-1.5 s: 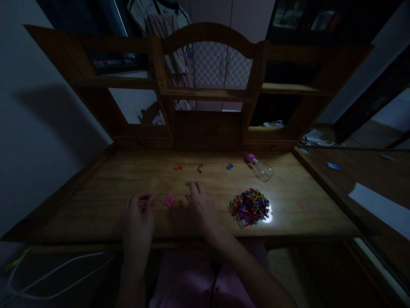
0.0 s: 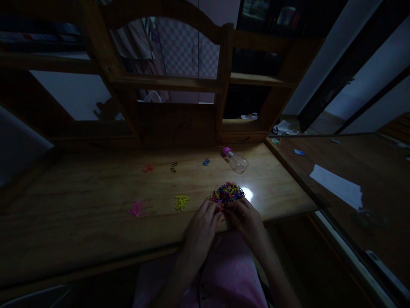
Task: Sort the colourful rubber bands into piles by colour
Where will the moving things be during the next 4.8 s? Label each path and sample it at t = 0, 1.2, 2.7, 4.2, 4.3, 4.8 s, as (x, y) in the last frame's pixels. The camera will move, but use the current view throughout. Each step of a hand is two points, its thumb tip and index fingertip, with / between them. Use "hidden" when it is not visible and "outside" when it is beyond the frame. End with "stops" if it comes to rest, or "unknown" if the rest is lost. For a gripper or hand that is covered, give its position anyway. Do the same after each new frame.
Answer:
small bunch of red rubber bands: (219, 205) (217, 208) (210, 210) (145, 170) hidden hidden
left hand: (219, 213)/(224, 215) (217, 212)/(220, 216) (199, 215)/(208, 203) (143, 153)/(148, 156) (154, 158)/(158, 157) (219, 204)/(224, 198)
right hand: (231, 211)/(228, 208) (232, 210)/(228, 206) (219, 212)/(214, 209) (258, 205)/(259, 202) (258, 204)/(258, 202) (250, 205)/(248, 201)

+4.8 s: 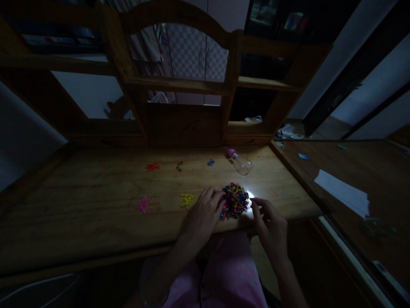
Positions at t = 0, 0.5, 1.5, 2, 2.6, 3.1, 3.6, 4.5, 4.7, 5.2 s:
few black rubber bands: hidden hidden hidden (255, 197) (184, 162) (178, 165) (178, 165) hidden hidden hidden
left hand: (224, 204)/(228, 198) (219, 213)/(224, 212) (229, 207)/(233, 206) (217, 201)/(222, 199) (209, 199)/(213, 199) (208, 199)/(212, 199) (208, 199)/(213, 200) stops
right hand: (254, 205)/(252, 202) (238, 216)/(235, 214) (244, 208)/(243, 208) (254, 202)/(249, 201) (192, 160)/(191, 160) (189, 157)/(186, 157) (227, 186)/(223, 186) (233, 207)/(229, 205) (233, 207)/(232, 205) (234, 200)/(236, 199)

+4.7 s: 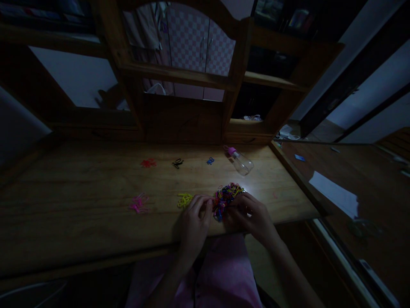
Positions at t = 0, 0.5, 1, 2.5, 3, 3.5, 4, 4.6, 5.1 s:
small bunch of black rubber bands: hidden (237, 199) (248, 193) (251, 192) (251, 190) (230, 201) (207, 174) (176, 163) (181, 163)
left hand: (211, 201)/(216, 202) (210, 202)/(216, 203) (210, 203)/(215, 204) (211, 203)/(215, 203) (211, 202)/(216, 203) (221, 205)/(225, 206) (212, 202)/(218, 199) (211, 202)/(216, 203) (210, 202)/(216, 202)
right hand: (234, 209)/(233, 207) (236, 202)/(238, 201) (253, 195)/(250, 189) (254, 194)/(252, 191) (254, 193)/(252, 188) (234, 201)/(233, 198) (207, 174)/(208, 174) (181, 163)/(179, 159) (192, 150)/(190, 149)

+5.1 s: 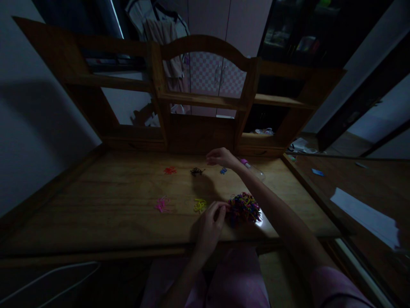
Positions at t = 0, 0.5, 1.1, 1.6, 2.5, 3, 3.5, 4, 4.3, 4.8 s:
left hand: (224, 207)/(229, 208) (222, 208)/(231, 197) (238, 202)/(238, 199) (237, 203)/(236, 203) (233, 204)/(236, 202) (245, 208)/(246, 206) (239, 199)/(239, 201) (238, 197)/(235, 200) (235, 196)/(232, 197) (234, 198)/(229, 200)
right hand: (208, 160)/(206, 159) (271, 191)/(268, 189) (282, 200)/(275, 200) (280, 200)/(274, 200) (279, 200)/(273, 201) (279, 200)/(273, 201) (270, 206)/(267, 208) (259, 209)/(258, 210) (263, 206)/(262, 207) (254, 205)/(251, 204)

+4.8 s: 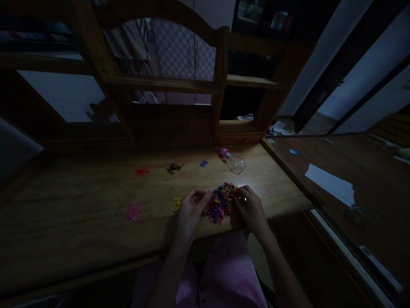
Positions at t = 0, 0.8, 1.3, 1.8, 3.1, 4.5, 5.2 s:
handful of black rubber bands: hidden (203, 205) (206, 202) hidden hidden (193, 204) (186, 205)
left hand: (212, 193)/(208, 196) (201, 193)/(202, 195) (205, 194)/(208, 191) (225, 199)/(228, 190) unknown
right hand: (235, 195)/(232, 195) (233, 193)/(232, 193) (238, 189)/(237, 190) (233, 190)/(232, 190) (232, 197)/(226, 189) (229, 194)/(226, 190) (235, 193)/(230, 188)

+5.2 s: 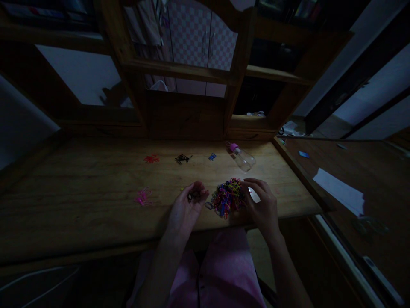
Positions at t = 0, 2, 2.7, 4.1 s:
handful of black rubber bands: (194, 196) hidden (185, 159) (185, 159)
right hand: (245, 189)/(241, 184) (251, 191)/(244, 190) (256, 196)/(251, 195) (240, 210)/(237, 209)

